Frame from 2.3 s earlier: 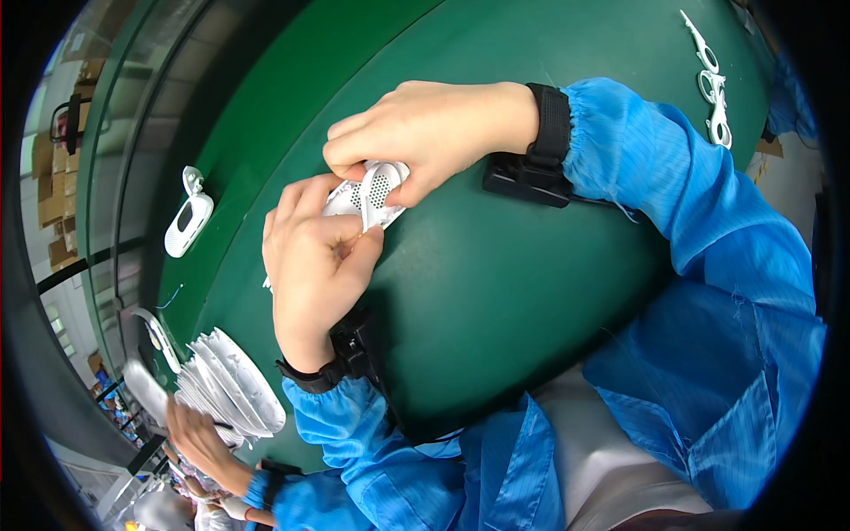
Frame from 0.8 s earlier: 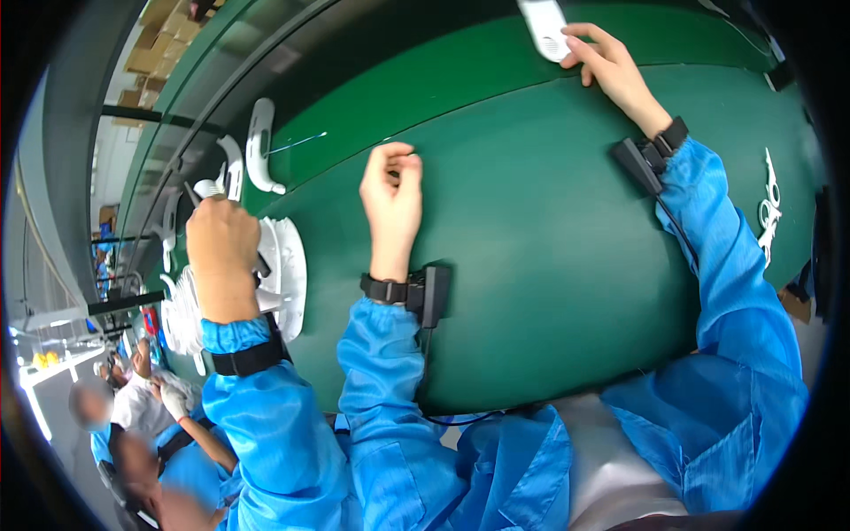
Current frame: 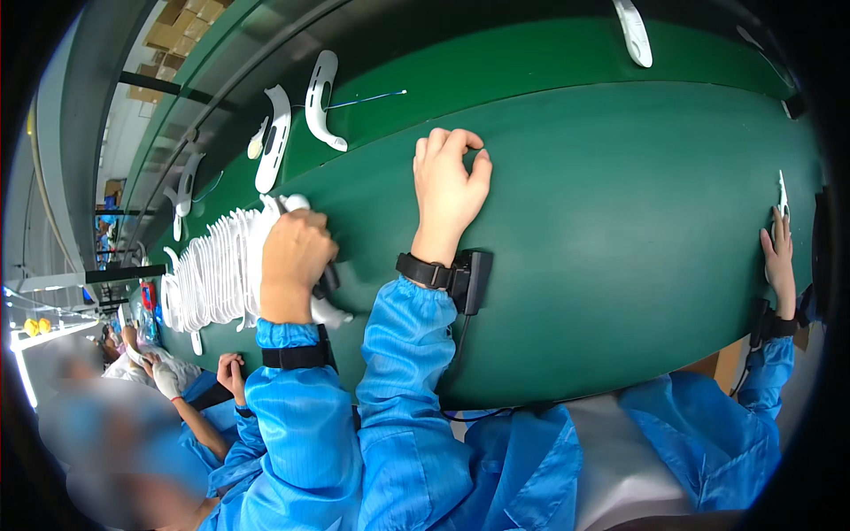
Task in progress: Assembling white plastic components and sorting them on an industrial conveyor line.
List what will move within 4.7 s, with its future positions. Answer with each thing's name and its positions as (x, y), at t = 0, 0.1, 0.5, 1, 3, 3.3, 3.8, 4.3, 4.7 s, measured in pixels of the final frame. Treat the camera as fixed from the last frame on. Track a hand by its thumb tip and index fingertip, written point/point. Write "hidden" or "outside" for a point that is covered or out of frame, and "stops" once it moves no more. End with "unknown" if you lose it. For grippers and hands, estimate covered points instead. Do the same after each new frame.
white curved shell with grille: (319, 101) (319, 101) (319, 101) (346, 75) (537, 186) (521, 194) (517, 181) (517, 188) (518, 192)
white plastic ring insert: (782, 223) (782, 224) (783, 226) (743, 205) (540, 188) (526, 198) (522, 190) (516, 196) (520, 199)
left hand: (483, 156)/(478, 149) (480, 159)/(475, 151) (465, 158)/(460, 149) (348, 99)/(339, 100) (478, 163)/(493, 163) (481, 185)/(477, 191) (492, 208)/(470, 208) (492, 207)/(473, 164) (490, 205)/(482, 173)
right hand: (771, 231)/(778, 211) (770, 230)/(774, 209) (781, 222)/(787, 201) (736, 225)/(743, 191) (538, 219)/(517, 179) (529, 199)/(521, 175) (528, 205)/(521, 176) (520, 212)/(510, 178) (512, 193)/(514, 179)

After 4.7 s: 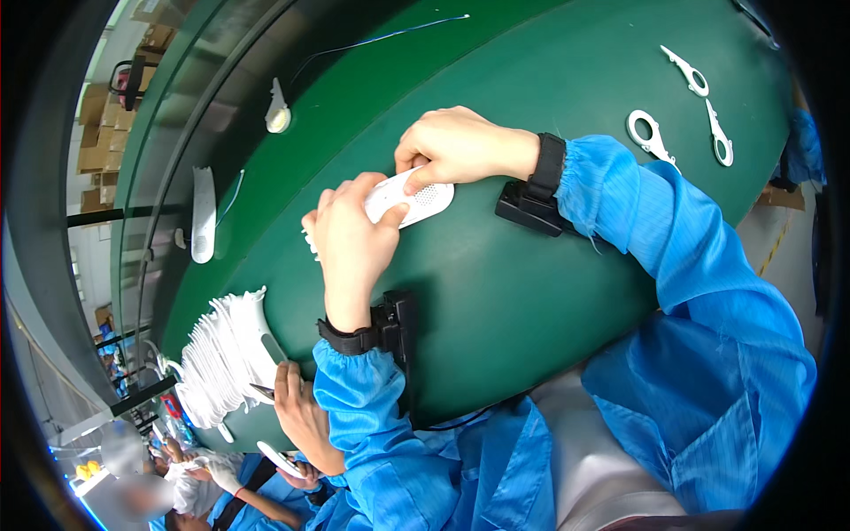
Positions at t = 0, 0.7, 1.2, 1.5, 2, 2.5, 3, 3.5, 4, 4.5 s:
white curved shell with grille: (393, 200) (352, 36) (385, 17) (421, 28) (421, 28) (421, 28) (421, 28) hidden hidden hidden
white curved shell with grille: (203, 214) (211, 179) (237, 205) (360, 265) (360, 244) (374, 258) (379, 232) (385, 221) stops
white plastic ring insert: (647, 135) (647, 135) (647, 135) (648, 138) (649, 143) (416, 157) (414, 200) (416, 200) (418, 208) (414, 212)
left hand: (399, 210)/(381, 186) (214, 189)/(192, 185) (219, 204)/(230, 206) (332, 259)/(346, 293) (359, 249)/(338, 229) (416, 257)/(377, 247) (403, 231)/(377, 235) (391, 223)/(387, 237) (397, 230)/(386, 241) (407, 241)/(381, 238)
right hand: (412, 192)/(412, 177) (411, 59)/(407, 44) (408, 73)/(403, 48) (432, 102)/(425, 90) (650, 138)/(634, 90) (456, 135)/(442, 118) (440, 192)/(446, 182) (442, 210)/(418, 190) (439, 215)/(407, 200) (434, 222)/(398, 196)

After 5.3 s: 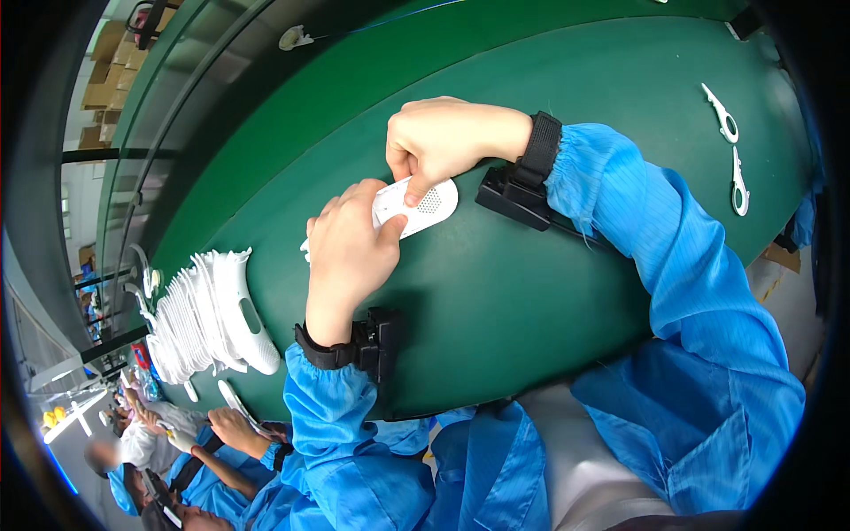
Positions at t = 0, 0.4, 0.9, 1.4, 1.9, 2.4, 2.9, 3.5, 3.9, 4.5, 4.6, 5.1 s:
white curved shell with grille: (396, 210) (390, 211) (368, 179) (363, 59) (404, 22) stops
left hand: (400, 220)/(386, 195) (401, 216)/(380, 196) (277, 195)/(259, 178) (292, 185)/(297, 189) (291, 191)/(295, 196) (295, 200)/(300, 198) (562, 315)/(598, 254) (604, 333)/(619, 269) (617, 334)/(608, 297) (586, 344)/(590, 287) (588, 331)/(583, 286) (566, 273)/(550, 241)
right hand: (418, 199)/(413, 180) (411, 204)/(407, 187) (409, 167)/(406, 152) (403, 59)/(406, 43) (678, 88)/(684, 56) (702, 291)/(698, 287) (596, 299)/(585, 290) (600, 276)/(608, 275) (587, 276)/(591, 273) (565, 285)/(565, 274) (557, 275)/(565, 259) (579, 314)/(578, 297)

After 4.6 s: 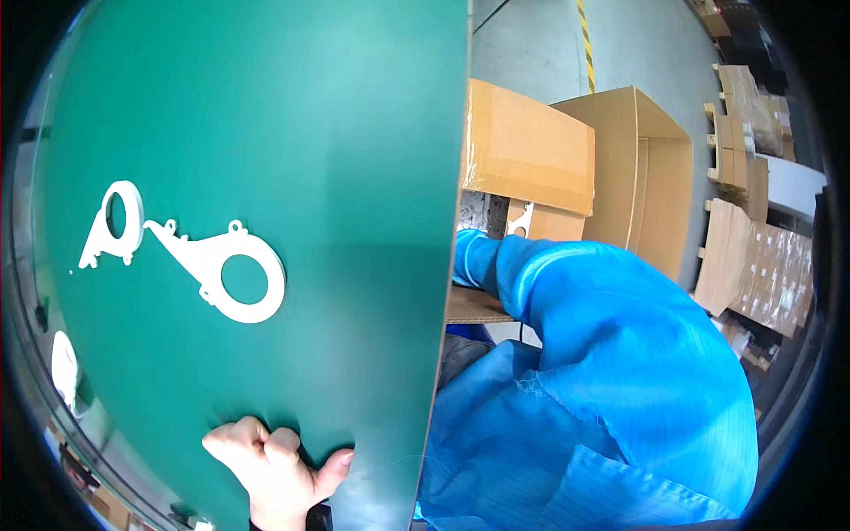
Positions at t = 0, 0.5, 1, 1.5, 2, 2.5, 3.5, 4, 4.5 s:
bunch of white ring inserts: hidden (419, 250) (518, 237) (323, 112) (136, 234) (158, 240) stops
bunch of white ring inserts: hidden hidden hidden hidden hidden hidden hidden (439, 253) (491, 212)
left hand: (349, 453)/(280, 446) (245, 481)/(212, 471) (167, 456)/(177, 464) (175, 440)/(185, 452) (189, 460)/(199, 468) (253, 503)/(179, 443) (372, 500)/(204, 445) (362, 473)/(203, 434) (244, 497)/(183, 471)
right hand: (378, 262)/(369, 237) (428, 274)/(410, 260) (541, 286)/(503, 227) (451, 356)/(308, 81) (249, 292)/(123, 212) (505, 192)/(490, 188) (449, 278)/(436, 255) (458, 266)/(439, 260) (496, 224)/(474, 204)

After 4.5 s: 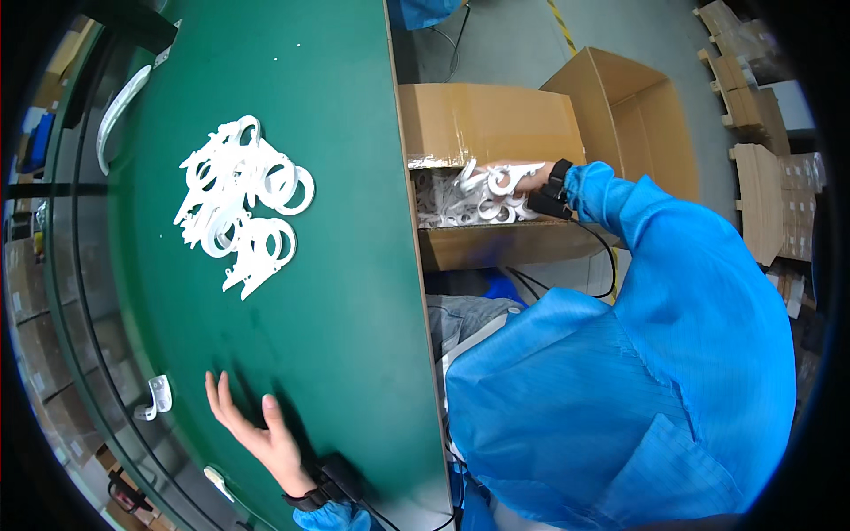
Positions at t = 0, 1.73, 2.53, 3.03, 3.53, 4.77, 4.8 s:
bunch of white ring inserts: (489, 192) (343, 3) (226, 102) stops
white plastic ring insert: (522, 186) (522, 186) (522, 186) (522, 186) (526, 187) (496, 140) (495, 140)
white plastic ring insert: hidden (490, 152) (490, 152) (490, 152) (490, 152) (491, 134) (490, 133)
left hand: (266, 395)/(221, 375) (281, 392)/(241, 381) (287, 391)/(250, 382) (198, 381)/(179, 368) (185, 330)/(173, 320) (153, 246)/(130, 229) (148, 234)/(125, 216)
right hand: (492, 200)/(474, 189) (330, 13)/outside (277, 29)/(246, 21) (539, 157)/(541, 152) (526, 199)/(533, 186) (508, 146)/(495, 135) (508, 146)/(496, 135)

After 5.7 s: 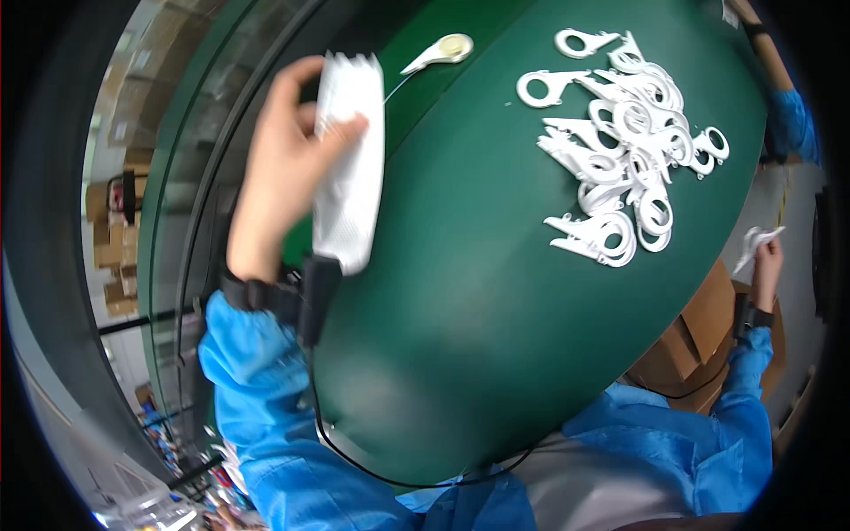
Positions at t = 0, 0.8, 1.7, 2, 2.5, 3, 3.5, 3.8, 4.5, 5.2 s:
white curved shell with grille: (348, 162) (410, 364) (369, 313) (370, 315) (364, 331) (365, 336) (365, 333) (370, 331) (371, 313) (305, 160)
white plastic ring insert: (757, 243) (518, 188) (386, 299) (370, 326) (367, 336) (369, 333) (374, 333) (372, 332) (381, 323) hidden
white plastic ring insert: (754, 246) (509, 211) hidden hidden hidden hidden hidden hidden hidden hidden
white curved shell with slots: hidden (293, 374) (293, 374) (293, 374) (293, 374) (293, 374) (293, 374) (293, 374) (293, 374) (319, 343)
left hand: (363, 117)/(336, 72) (385, 399)/(357, 378) (338, 346)/(312, 326) (363, 344)/(357, 344) (368, 353)/(359, 354) (374, 352)/(367, 352) (377, 352)/(371, 354) (372, 346)/(349, 333) (370, 337)/(356, 321) (336, 363)/(325, 365)
right hand: (759, 245)/(759, 237) (542, 193)/(505, 177) (387, 312)/(395, 294) (378, 337)/(379, 321) (381, 337)/(369, 327) (381, 336)/(371, 331) (393, 335)/(369, 327) (394, 336)/(354, 312) (371, 331)/(378, 308) (364, 161)/(372, 121)

